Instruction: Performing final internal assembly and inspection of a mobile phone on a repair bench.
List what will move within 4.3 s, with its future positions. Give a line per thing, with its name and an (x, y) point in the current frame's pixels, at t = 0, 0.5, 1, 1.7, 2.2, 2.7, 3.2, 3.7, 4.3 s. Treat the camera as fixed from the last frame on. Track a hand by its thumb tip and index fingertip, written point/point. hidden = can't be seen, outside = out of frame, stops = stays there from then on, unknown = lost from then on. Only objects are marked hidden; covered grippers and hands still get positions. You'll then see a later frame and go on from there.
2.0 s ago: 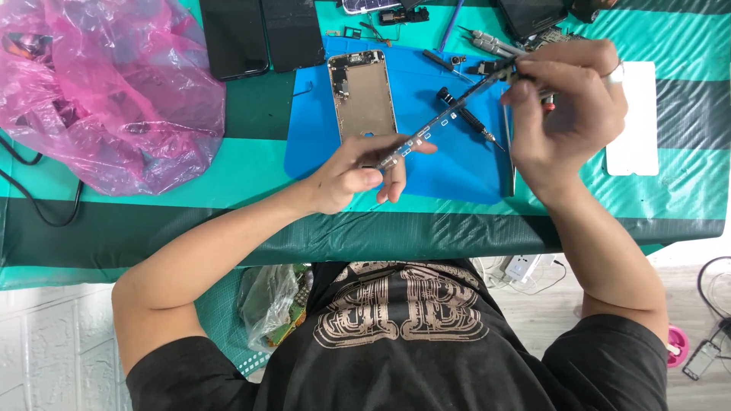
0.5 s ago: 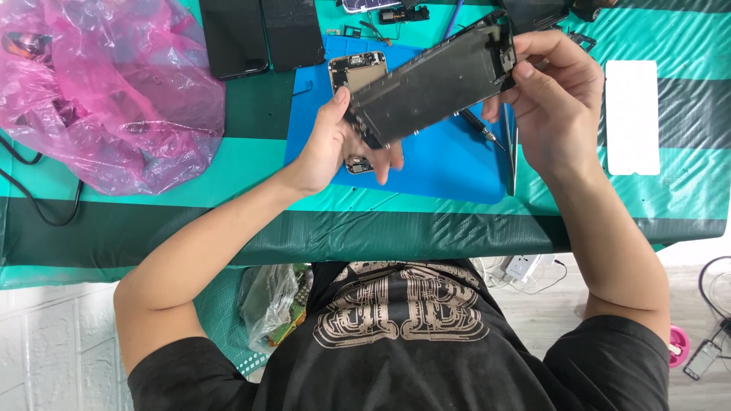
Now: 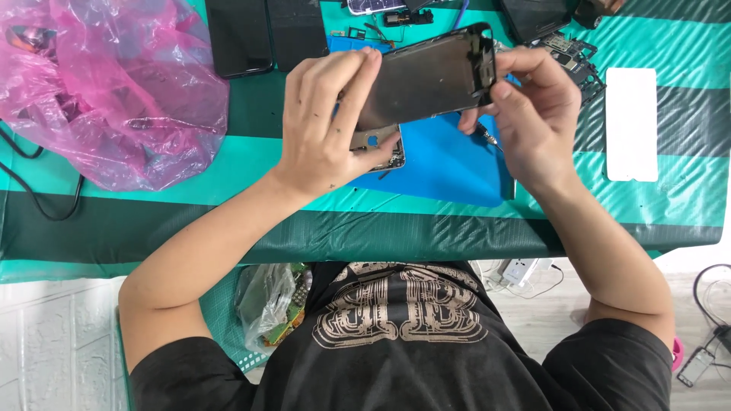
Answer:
black phone screen assembly: (417, 80) (393, 98) (337, 33) (333, 29) (378, 113) (372, 125) (377, 126) stops
gold phone back housing: (377, 144) (377, 144) (369, 115) (434, 66) (503, 7) outside (494, 6) stops
black precision screwdriver: (483, 134) (483, 134) (483, 134) (483, 134) (483, 134) (483, 134) (481, 87) (464, 104) (482, 88)
left hand: (404, 119)/(375, 61) (372, 105)/(373, 56) (351, 63)/outside (350, 54)/outside (362, 155)/(376, 74) (358, 166)/(371, 88) (355, 168)/(380, 95) stops
right hand: (497, 87)/(495, 67) (454, 152)/(454, 122) (388, 177)/(387, 165) (500, 68)/(494, 68) (529, 15)/(531, 17) (507, 38)/(515, 34) (472, 85)/(471, 69) (473, 103)/(486, 97) (516, 74)/(521, 63)

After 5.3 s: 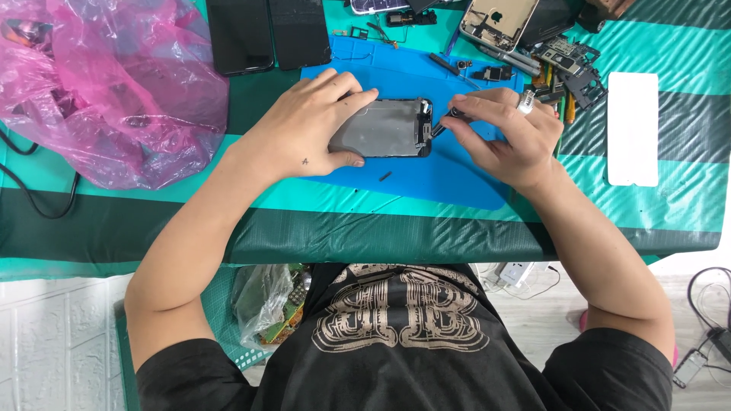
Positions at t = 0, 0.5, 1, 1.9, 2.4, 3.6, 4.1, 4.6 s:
black precision screwdriver: (443, 123) (447, 122) (448, 112) (447, 109) (450, 108) (447, 120) (441, 119) (432, 122)
left hand: (361, 168)/(375, 93) (362, 167)/(376, 92) (363, 168)/(372, 102) (362, 168)/(371, 102) (362, 168)/(371, 103) (362, 168)/(371, 104) (362, 168)/(371, 104) (377, 168)/(393, 101)
right hand: (442, 117)/(461, 108) (437, 130)/(465, 112) (428, 127)/(463, 93) (436, 117)/(461, 82) (436, 117)/(465, 80) (423, 133)/(461, 107) (430, 130)/(446, 108) (430, 131)/(434, 102)

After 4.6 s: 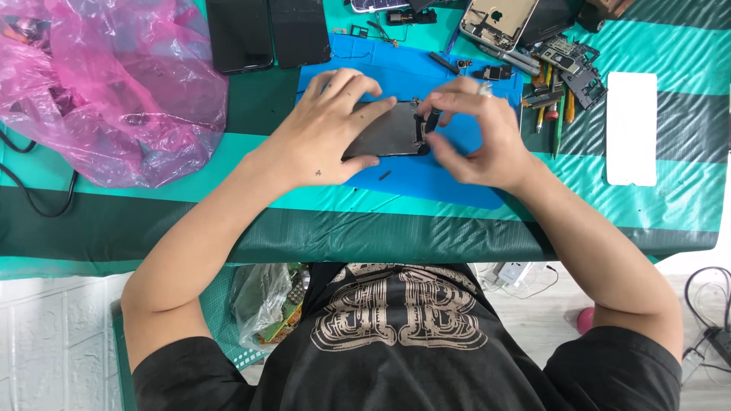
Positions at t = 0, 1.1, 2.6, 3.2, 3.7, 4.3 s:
right hand: (430, 130)/(434, 101) (429, 132)/(434, 94) (421, 132)/(439, 101) (434, 123)/(440, 100) (427, 123)/(439, 94) (425, 122)/(446, 87)

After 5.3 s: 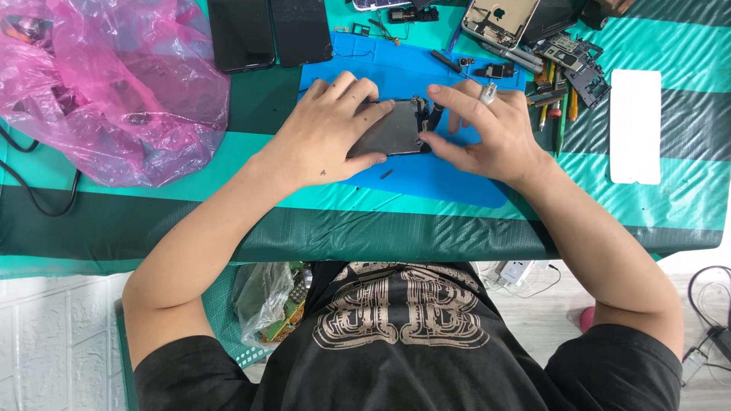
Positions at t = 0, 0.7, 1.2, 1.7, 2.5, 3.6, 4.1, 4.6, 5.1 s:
black precision screwdriver: (434, 118) (438, 112) (453, 97) (473, 75) (462, 72) (453, 101) (449, 104) stops
right hand: (422, 129)/(431, 91) (427, 121)/(435, 86) (442, 107)/(464, 61) (464, 76)/(503, 59) (457, 76)/(473, 65) (445, 104)/(437, 71) (445, 105)/(429, 65) (453, 109)/(433, 67) (453, 114)/(438, 68)

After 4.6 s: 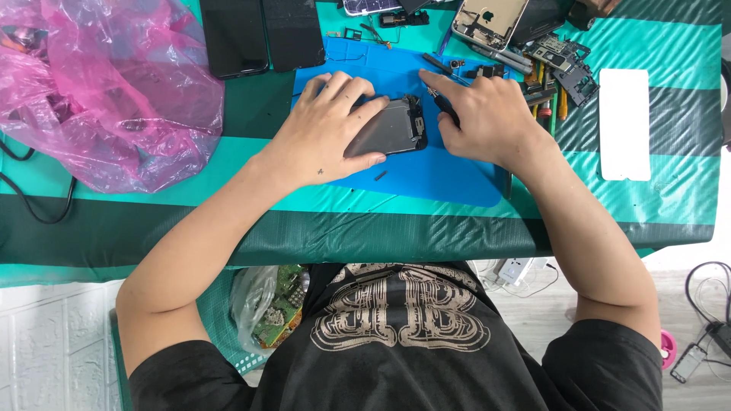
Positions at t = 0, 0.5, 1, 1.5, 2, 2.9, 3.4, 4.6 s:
black precision screwdriver: (444, 105) (446, 107) (459, 95) (479, 93) (446, 111) (441, 109) stops
right hand: (446, 110)/(426, 69) (446, 115)/(430, 70) (464, 98)/(444, 82) (460, 92)/(469, 88) (440, 104)/(446, 70) (427, 105)/(431, 69) (428, 106)/(435, 67) (413, 110)/(422, 78)

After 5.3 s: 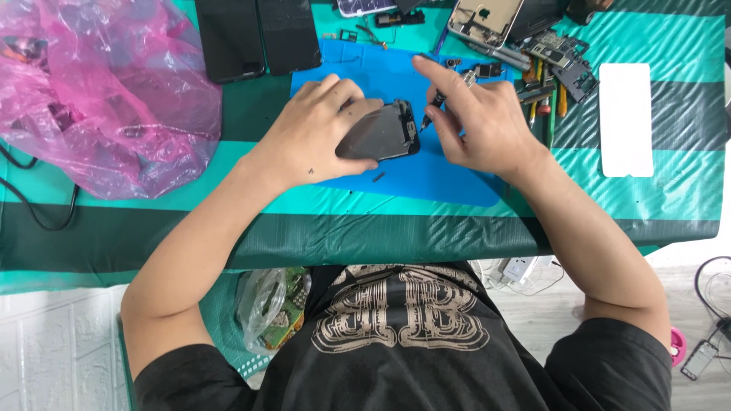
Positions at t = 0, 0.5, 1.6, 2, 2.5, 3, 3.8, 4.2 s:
black precision screwdriver: (435, 105) (440, 97) (437, 106) (436, 106) (435, 101) (424, 112) (421, 118) (421, 118)
right hand: (432, 105)/(421, 65) (435, 98)/(434, 54) (413, 114)/(422, 70) (422, 111)/(424, 67) (427, 110)/(423, 61) (414, 121)/(409, 71) (411, 126)/(400, 80) (408, 124)/(401, 82)

